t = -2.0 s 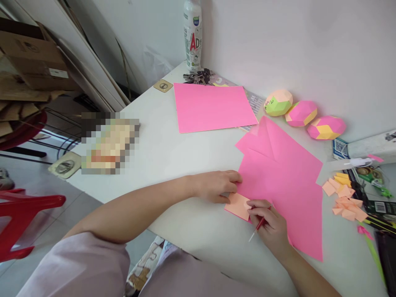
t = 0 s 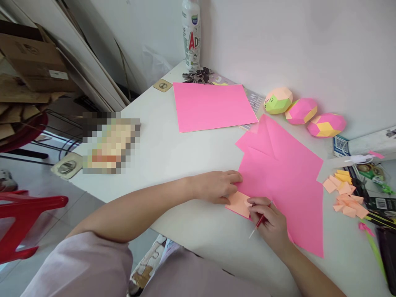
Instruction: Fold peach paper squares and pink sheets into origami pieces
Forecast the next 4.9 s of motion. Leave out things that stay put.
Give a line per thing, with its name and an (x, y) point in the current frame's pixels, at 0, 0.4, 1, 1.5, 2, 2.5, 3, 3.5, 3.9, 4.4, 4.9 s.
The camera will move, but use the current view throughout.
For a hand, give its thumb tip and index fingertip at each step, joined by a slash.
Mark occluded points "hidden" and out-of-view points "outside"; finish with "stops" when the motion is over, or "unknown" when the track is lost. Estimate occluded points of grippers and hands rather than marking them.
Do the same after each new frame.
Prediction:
red pen: (260, 220) (260, 220) (255, 226) (252, 229) (252, 229) (252, 228) (255, 228) (288, 225) (274, 240) (271, 242) (269, 241)
left hand: (229, 197)/(226, 198) (229, 203)/(228, 195) (230, 202)/(229, 194) (229, 203)/(232, 190) (231, 203)/(231, 190) (232, 202)/(229, 206) (232, 201)/(225, 210) (232, 209)/(236, 217) (233, 212)/(244, 220) (235, 215)/(242, 220) (236, 215)/(243, 220)
right hand: (254, 209)/(249, 214) (254, 209)/(248, 214) (251, 211)/(244, 214) (248, 215)/(237, 213) (248, 214)/(237, 212) (248, 214)/(237, 212) (250, 214)/(241, 216) (274, 209)/(264, 212) (258, 222)/(258, 233) (256, 226)/(257, 232) (256, 225)/(256, 232)

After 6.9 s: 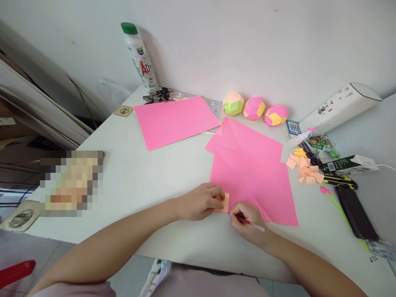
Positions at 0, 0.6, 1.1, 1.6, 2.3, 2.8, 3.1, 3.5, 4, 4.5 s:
peach paper rectangle: (223, 202) (221, 202) (222, 205) (221, 208) (222, 211) (240, 206) (242, 209) (237, 208) stops
red pen: (246, 221) (273, 209) (270, 208) (269, 208) (268, 208) (270, 214) (266, 218) (260, 217) (260, 221) (259, 221)
left hand: (214, 204)/(218, 213) (216, 199)/(219, 198) (220, 200)/(218, 199) (222, 209)/(221, 200) (220, 205)/(218, 205) (238, 205)/(238, 206) (243, 207)/(241, 208) (229, 199)/(230, 204) (228, 209)/(226, 210) (227, 205)/(226, 208)
right hand: (233, 217)/(237, 222) (258, 197)/(254, 203) (257, 200)/(253, 201) (256, 200)/(253, 202) (256, 200)/(252, 201) (254, 207)/(250, 202) (249, 210)/(252, 209) (248, 210)/(245, 209) (246, 211)/(243, 211) (246, 210)/(244, 212)

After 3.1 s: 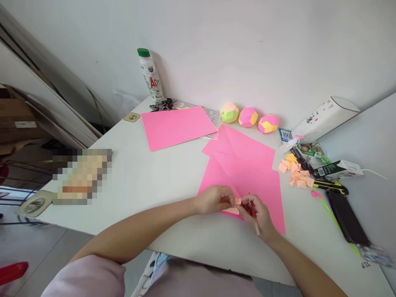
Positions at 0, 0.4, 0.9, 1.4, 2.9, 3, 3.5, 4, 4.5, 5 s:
red pen: (254, 214) (248, 215) (248, 218) stops
left hand: (234, 205)/(231, 206) (221, 197)/(222, 202) (219, 207)/(217, 208) (219, 204)/(218, 206) (218, 205)/(217, 206) (218, 205)/(217, 207) (218, 205)/(217, 207) (219, 205)/(215, 211) (220, 211)/(225, 218) (219, 207)/(221, 217)
right hand: (238, 207)/(242, 206) (238, 208)/(235, 207) (236, 208)/(233, 209) (236, 207)/(234, 210) (236, 207)/(233, 209) (237, 207)/(234, 209) (235, 208)/(234, 212) stops

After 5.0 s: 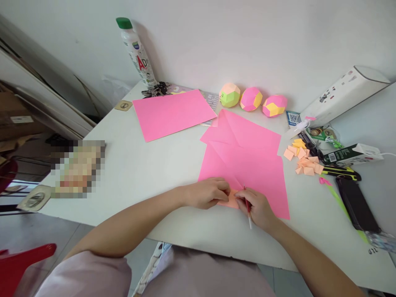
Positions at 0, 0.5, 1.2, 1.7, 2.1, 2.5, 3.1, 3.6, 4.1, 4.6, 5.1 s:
red pen: (248, 208) (248, 209) (246, 208) (252, 206) (281, 193) (271, 222) (260, 220) stops
left hand: (220, 197)/(223, 207) (220, 197)/(226, 208) (219, 201)/(234, 208) (223, 204)/(233, 209) (221, 203)/(231, 210) (223, 205)/(233, 210) stops
right hand: (242, 199)/(236, 205) (242, 199)/(237, 205) (240, 198)/(238, 208) (243, 197)/(242, 202) (272, 182)/(264, 188) (254, 208)/(247, 216) (244, 209)/(251, 217) stops

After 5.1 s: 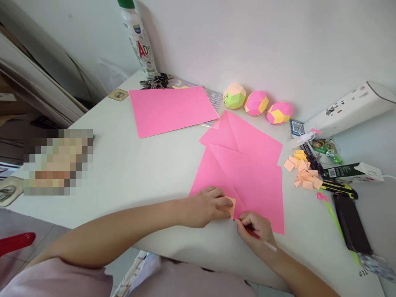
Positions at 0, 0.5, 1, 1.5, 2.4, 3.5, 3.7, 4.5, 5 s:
peach paper rectangle: (228, 207) (224, 208) (224, 205) (212, 157) (209, 150) (193, 134) (193, 134) (197, 134) (230, 195)
red pen: (254, 234) (266, 213) (291, 198) (282, 199) (281, 198) (261, 220) (257, 211) (257, 159) (246, 200)
creased pink paper sheet: (241, 186) (241, 186) (241, 186) (239, 187) (241, 190) (239, 190) (238, 183) (251, 145) (255, 146)
left hand: (218, 214)/(228, 218) (220, 201)/(223, 211) (219, 201)/(218, 198) (209, 160)/(204, 161) (204, 157)/(204, 156) (198, 150)/(194, 139) (198, 150)/(194, 138) (199, 149)/(201, 140) (216, 193)/(222, 197)
right hand: (238, 221)/(244, 232) (253, 204)/(255, 210) (285, 190)/(281, 190) (276, 191)/(280, 182) (279, 194)/(281, 186) (243, 224)/(244, 197) (243, 211)/(244, 189) (253, 151)/(252, 149) (232, 190)/(233, 192)

